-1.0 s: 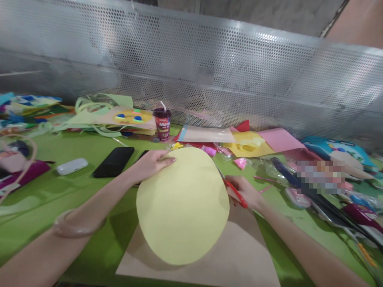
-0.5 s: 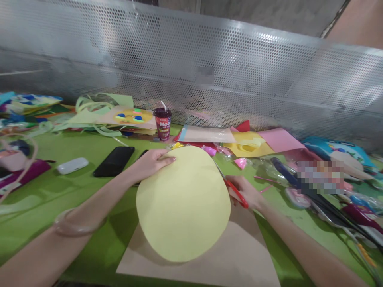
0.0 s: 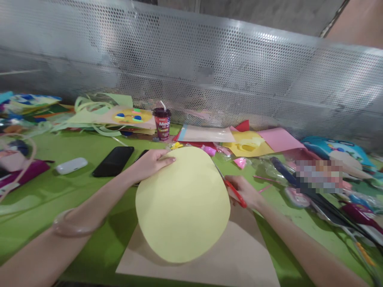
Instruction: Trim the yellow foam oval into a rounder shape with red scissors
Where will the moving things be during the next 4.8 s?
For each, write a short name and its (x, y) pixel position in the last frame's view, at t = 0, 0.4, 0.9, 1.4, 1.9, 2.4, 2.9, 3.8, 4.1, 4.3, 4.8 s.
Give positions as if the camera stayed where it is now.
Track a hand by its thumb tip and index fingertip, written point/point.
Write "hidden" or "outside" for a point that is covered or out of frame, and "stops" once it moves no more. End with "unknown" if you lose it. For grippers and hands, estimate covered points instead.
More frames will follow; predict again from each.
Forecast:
yellow foam oval: (183, 204) (183, 204) (182, 204) (181, 207) (181, 211) (180, 216) (179, 217) (175, 225) (175, 228) (174, 229) (171, 232)
left hand: (176, 160)/(178, 161) (176, 160)/(177, 162) (176, 160)/(176, 162) (176, 160)/(174, 165) (177, 162)/(177, 165) (177, 163)/(178, 166) (178, 166)/(178, 168) (180, 170)/(180, 171) (180, 172)/(179, 175) (180, 173)/(180, 175) (181, 176)/(179, 179)

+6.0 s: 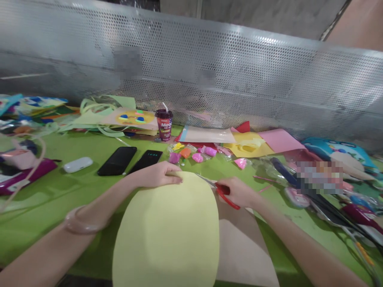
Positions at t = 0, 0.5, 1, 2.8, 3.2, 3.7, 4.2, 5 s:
yellow foam oval: (167, 234) (164, 236) (161, 239) hidden (144, 231) (164, 229) (193, 178) (198, 169)
red-handled scissors: (221, 191) (219, 192) (218, 192) (219, 186) (220, 206) hidden hidden (238, 160)
right hand: (222, 192)/(223, 196) (222, 192)/(224, 196) (219, 193)/(223, 197) (220, 190)/(210, 179) (226, 212)/(215, 204) unknown

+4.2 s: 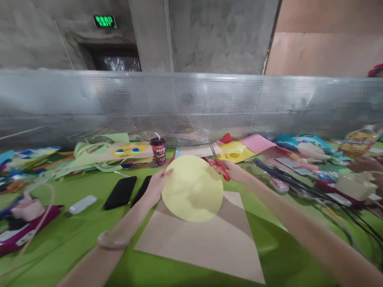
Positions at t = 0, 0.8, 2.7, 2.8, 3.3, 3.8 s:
yellow foam oval: (192, 189) (195, 180) (191, 182) stops
red-handled scissors: hidden (224, 164) (223, 174) stops

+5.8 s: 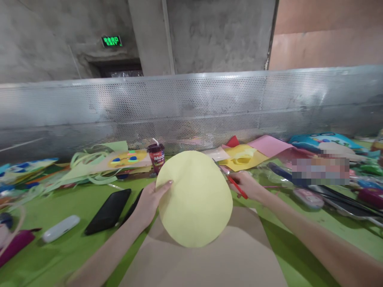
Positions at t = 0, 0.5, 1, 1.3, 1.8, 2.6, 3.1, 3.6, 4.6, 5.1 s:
yellow foam oval: (194, 199) (196, 203) (196, 203) (195, 203) (196, 211) (196, 212) (195, 209) (191, 211) (189, 212) (189, 214)

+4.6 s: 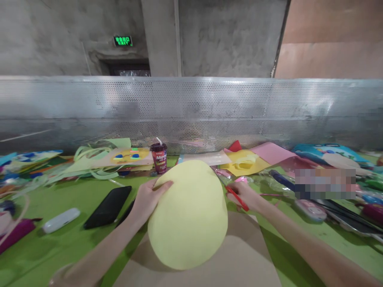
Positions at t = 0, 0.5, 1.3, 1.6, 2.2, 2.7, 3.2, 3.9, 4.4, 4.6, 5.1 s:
yellow foam oval: (189, 214) (188, 217) (188, 215) (189, 216) (189, 218) (188, 218) (188, 220) (186, 224) (186, 227) (185, 227) (184, 230)

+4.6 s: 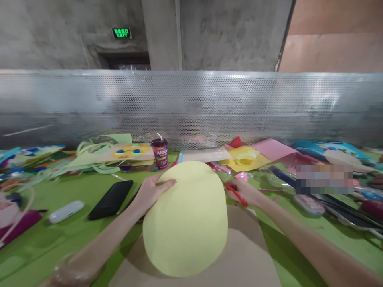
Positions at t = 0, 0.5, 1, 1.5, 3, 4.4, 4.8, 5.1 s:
yellow foam oval: (186, 219) (184, 222) (183, 227) (181, 229) (179, 237) (174, 249) (174, 251) (173, 254)
red-handled scissors: (233, 192) (234, 192) (233, 193) (233, 194) (234, 195) (233, 201) stops
left hand: (176, 180)/(175, 177) (177, 182)/(176, 178) (178, 184)/(177, 182) (179, 185)/(178, 183) (178, 189)/(179, 187) (180, 196)/(180, 193) (179, 198)/(182, 192) (179, 199)/(183, 190)
right hand: (227, 191)/(231, 197) (226, 192)/(229, 198) (226, 193)/(228, 199) (227, 193)/(231, 198) (232, 195)/(233, 199) (233, 199)/(233, 204) stops

